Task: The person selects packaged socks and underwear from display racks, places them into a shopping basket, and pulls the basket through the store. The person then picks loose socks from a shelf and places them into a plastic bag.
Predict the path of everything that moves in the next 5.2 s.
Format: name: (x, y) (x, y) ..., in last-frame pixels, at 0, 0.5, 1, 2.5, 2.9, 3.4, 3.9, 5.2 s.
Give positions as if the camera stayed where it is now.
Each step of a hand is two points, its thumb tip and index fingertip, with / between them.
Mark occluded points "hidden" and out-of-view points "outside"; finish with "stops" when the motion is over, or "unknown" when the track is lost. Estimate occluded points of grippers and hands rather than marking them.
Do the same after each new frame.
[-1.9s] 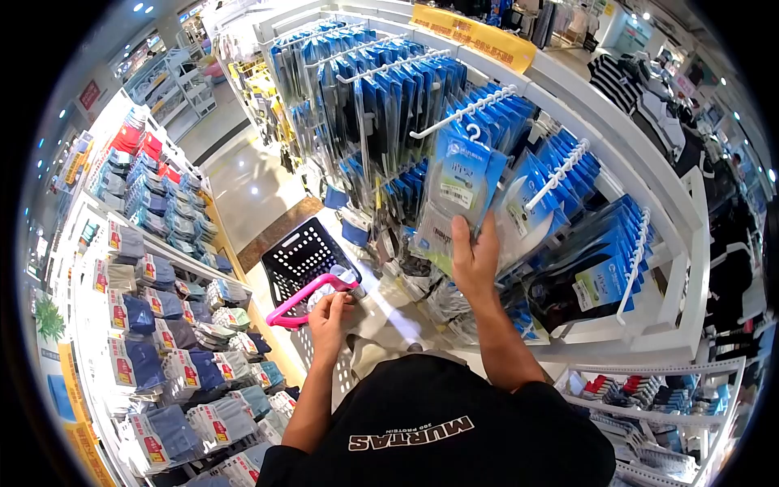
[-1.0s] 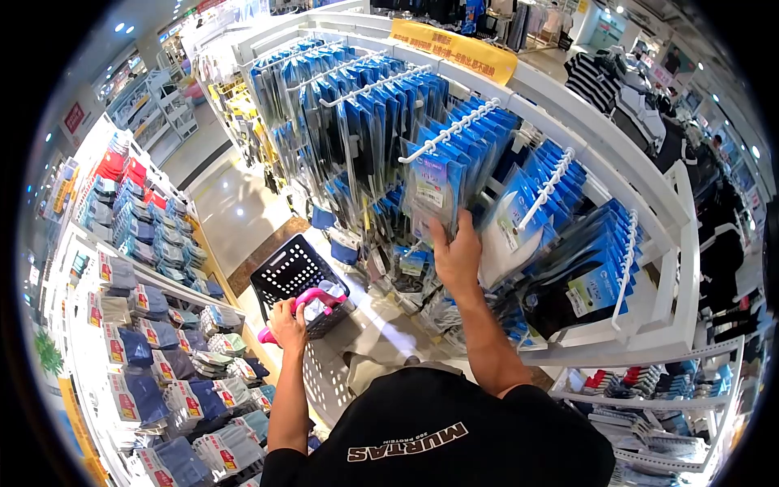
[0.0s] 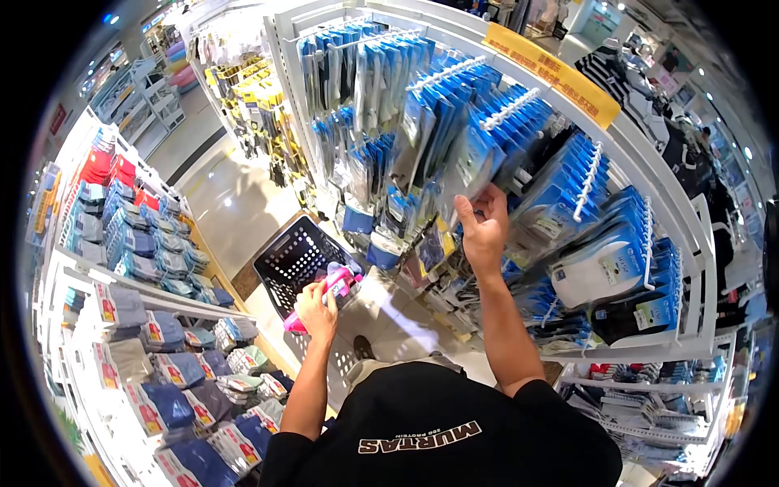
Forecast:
black shopping basket with pink handle: (307, 270) (281, 260) (264, 248) (264, 248) (264, 248) (264, 248) (280, 262) (264, 256)
grey socks in blue package: (469, 168) (469, 204) (390, 264) (470, 191) (473, 179) (470, 165) stops
black socks in blue package: (411, 136) (411, 136) (411, 136) (411, 136) (411, 136) (411, 136) (407, 130) (402, 237)
left hand: (330, 291)/(324, 283) (325, 281)/(324, 275) (378, 296)/(381, 290) (159, 391)/(146, 373) (114, 446)/(95, 428) (262, 227)/(268, 222) (315, 285)/(311, 282) (371, 310)/(362, 272)
right hand: (460, 198)/(477, 183) (470, 229)/(475, 220) (408, 268)/(406, 260) (481, 192)/(485, 215) (477, 185)/(485, 200) (414, 215)/(440, 197) (390, 155)/(410, 149) (395, 237)/(367, 234)

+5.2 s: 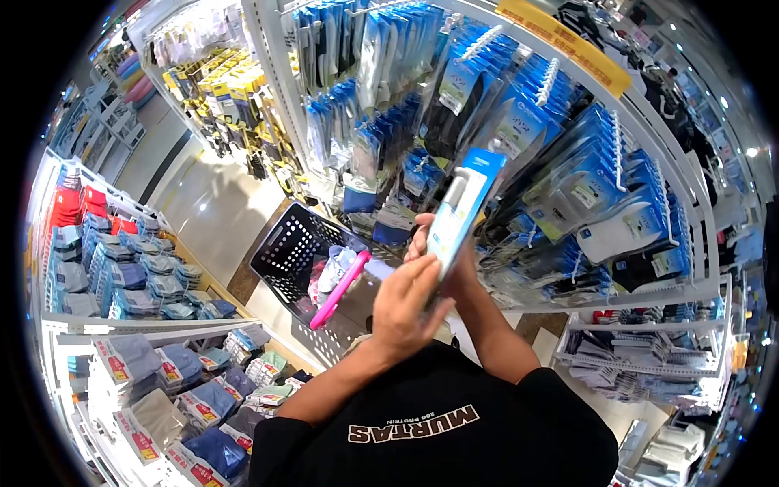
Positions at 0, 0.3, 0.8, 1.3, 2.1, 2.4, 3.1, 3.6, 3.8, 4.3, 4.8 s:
black shopping basket with pink handle: (308, 262) (308, 262) (302, 262) (294, 261) (276, 239) (264, 217) (261, 183) (255, 183) stops
black socks in blue package: (460, 217) (460, 218) (467, 131) (450, 116) stops
white socks in blue package: (375, 58) (375, 58) (375, 58) (375, 58) (375, 58) (375, 58) (375, 58) (327, 121) (321, 125) (338, 127) (330, 126)
left hand: (446, 299)/(439, 262) (448, 302)/(444, 260) (360, 274)/(350, 256) (350, 274)/(344, 265) (314, 243)/(308, 237) (298, 232)/(293, 226) (281, 209)/(274, 208) (300, 147)/(307, 144) (319, 142)/(324, 138) (334, 159)/(330, 131) (315, 140)/(324, 138)
right hand: (451, 217)/(417, 217) (458, 216)/(425, 215) (483, 149)/(484, 156) (455, 147)/(466, 146) (390, 200)/(405, 175) (360, 108)/(391, 85) (380, 78)/(383, 75) (345, 126)/(347, 121) (340, 126)/(343, 119) (339, 122)/(307, 140) (349, 109)/(344, 118)

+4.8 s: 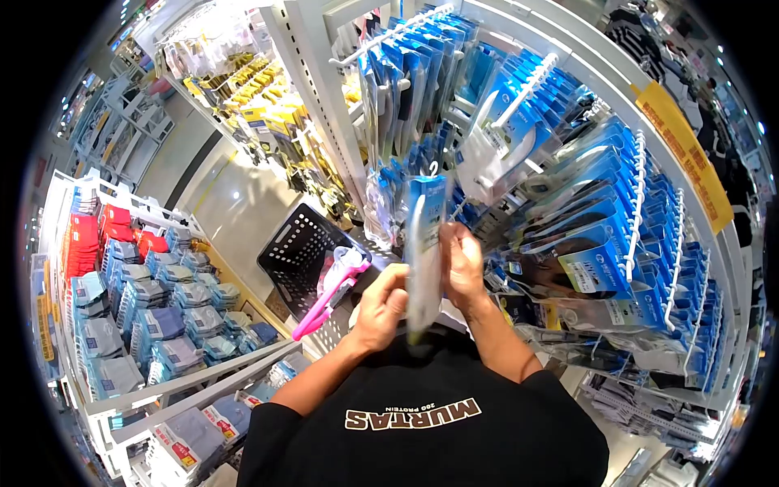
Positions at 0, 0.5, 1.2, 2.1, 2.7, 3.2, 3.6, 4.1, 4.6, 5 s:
black shopping basket with pink handle: (312, 263) (312, 263) (295, 260) (283, 256) (282, 262) (282, 262) (276, 259) (276, 259) (261, 259) (249, 261)
white socks in blue package: (425, 256) (479, 206) (479, 155) stops
black socks in blue and green package: (369, 110) (369, 110) (369, 110) (359, 142) (362, 247) (414, 255) (394, 198) (384, 126) (373, 112) (373, 112)
left hand: (411, 292)/(417, 275) (391, 263)/(391, 254) (345, 273)/(337, 270) (329, 258)/(322, 255) (361, 269)/(362, 257) (426, 319)/(418, 280) (328, 258)/(327, 252) (308, 259)/(305, 266) (298, 249)/(296, 258) (286, 240)/(290, 252)
right hand: (446, 225)/(437, 230) (499, 232)/(510, 232) (424, 220)/(442, 208) (370, 171)/(372, 169) (391, 244)/(389, 237) (412, 238)/(366, 246) (410, 191)/(418, 211) (379, 150)/(390, 150) (381, 178)/(396, 155) (338, 279)/(336, 262)

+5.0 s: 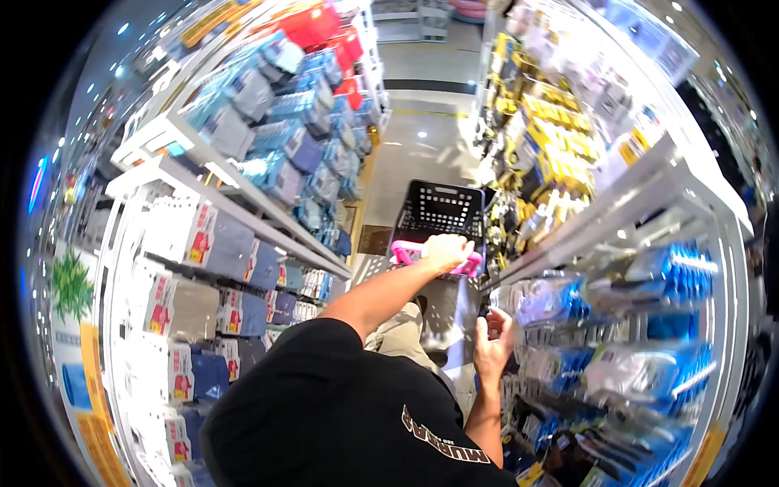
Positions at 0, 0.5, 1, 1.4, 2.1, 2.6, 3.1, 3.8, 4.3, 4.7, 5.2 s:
black shopping basket with pink handle: (441, 225) (409, 205) (402, 184) (409, 168) (424, 144) (445, 122) (457, 111) (465, 105) (460, 98) stops
black socks in yellow and white package: hidden hidden hidden hidden hidden hidden hidden (542, 184) (508, 164) (495, 144) (497, 154)
left hand: (472, 245)/(460, 251) (449, 220)/(444, 223) (419, 201)/(420, 205) (294, 79)/(321, 86) (325, 51)/(359, 48) (471, 29)/(482, 33) (512, 89)/(520, 84) (464, 128)/(469, 123) (488, 123)/(493, 124) (484, 130)/(485, 137) (464, 138)/(487, 141)
right hand: (480, 320)/(493, 310) (443, 254)/(449, 227) (443, 228)/(445, 220) (444, 202)/(449, 195) (448, 179)/(451, 171) (453, 155)/(455, 146) (454, 134)/(458, 124) (529, 181)/(540, 194) (524, 164)/(526, 169) (517, 154)/(514, 155) (505, 160)/(500, 154)

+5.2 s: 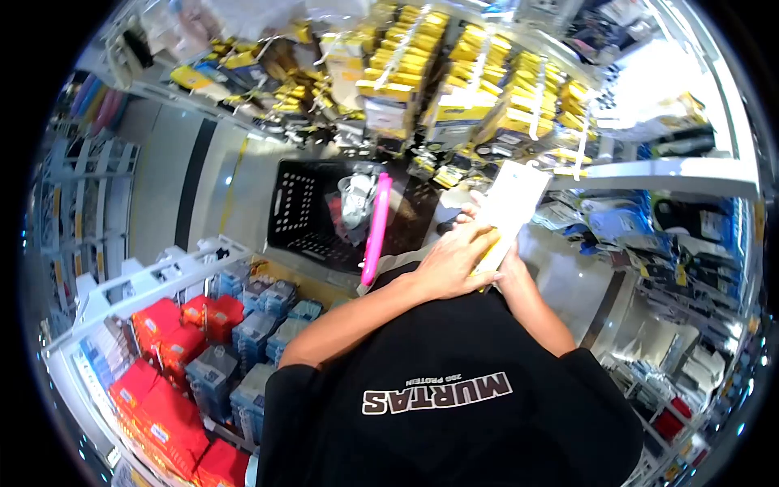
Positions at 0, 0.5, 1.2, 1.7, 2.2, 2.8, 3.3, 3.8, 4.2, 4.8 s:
black shopping basket with pink handle: (329, 217) (329, 217) (300, 225) (285, 257) (304, 284) (353, 340) (354, 436) stops
black socks in yellow and white package: (505, 219) (523, 188) (508, 152) hidden hidden hidden hidden hidden hidden hidden
left hand: (499, 279)/(495, 233) (428, 234)/(424, 219) (387, 242)/(370, 226) (378, 261)/(369, 255) (370, 289)/(360, 287) (438, 368)/(435, 364) (458, 420)/(453, 415) (465, 427)/(461, 424) (444, 449)/(438, 443) (413, 472)/(406, 470)
right hand: (503, 204)/(472, 194) (539, 179)/(539, 192) (506, 182)/(525, 178) (354, 232)/(343, 214) (376, 275)/(365, 267) (370, 321)/(350, 316) outside outside outside (384, 485)/(361, 482)

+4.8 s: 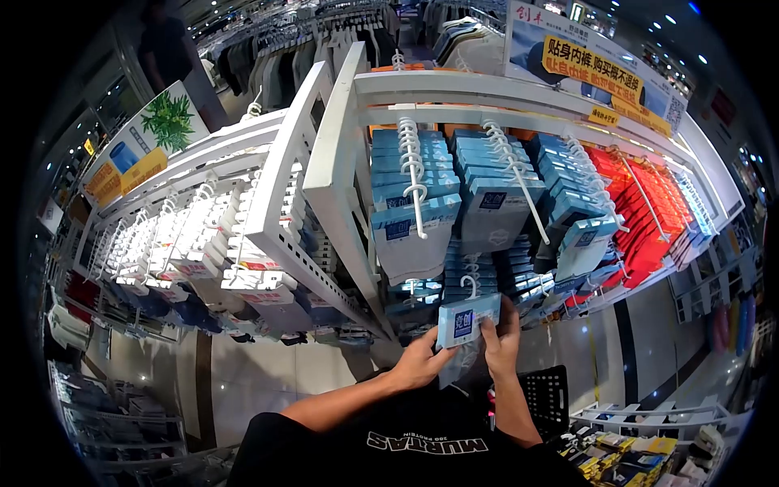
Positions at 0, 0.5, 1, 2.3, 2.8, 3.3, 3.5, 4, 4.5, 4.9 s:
grey underwear with blue hanger card: (467, 331) (482, 346) (491, 354) (507, 235) stops
pale grey underwear with blue hanger card: (414, 239) (414, 239) (414, 239) (414, 239) (405, 241) (431, 254) (447, 299) (454, 347) (456, 354) (456, 354)
left hand: (457, 349)/(455, 332) (480, 365)/(474, 342) (478, 363)/(479, 355) (444, 381)/(444, 379) (432, 378)/(431, 375) (438, 374)/(437, 372) (424, 359)/(427, 355) (446, 373)/(450, 362) (470, 353)/(460, 366) (466, 353)/(462, 363)
right hand: (485, 319)/(499, 296) (472, 327)/(451, 317) (471, 335)/(451, 330) (467, 285)/(487, 256) (426, 241)/(446, 211) (457, 249)/(462, 237) (476, 287)/(478, 272) (476, 327)/(476, 306) (446, 339)/(427, 333) (440, 339)/(419, 335)

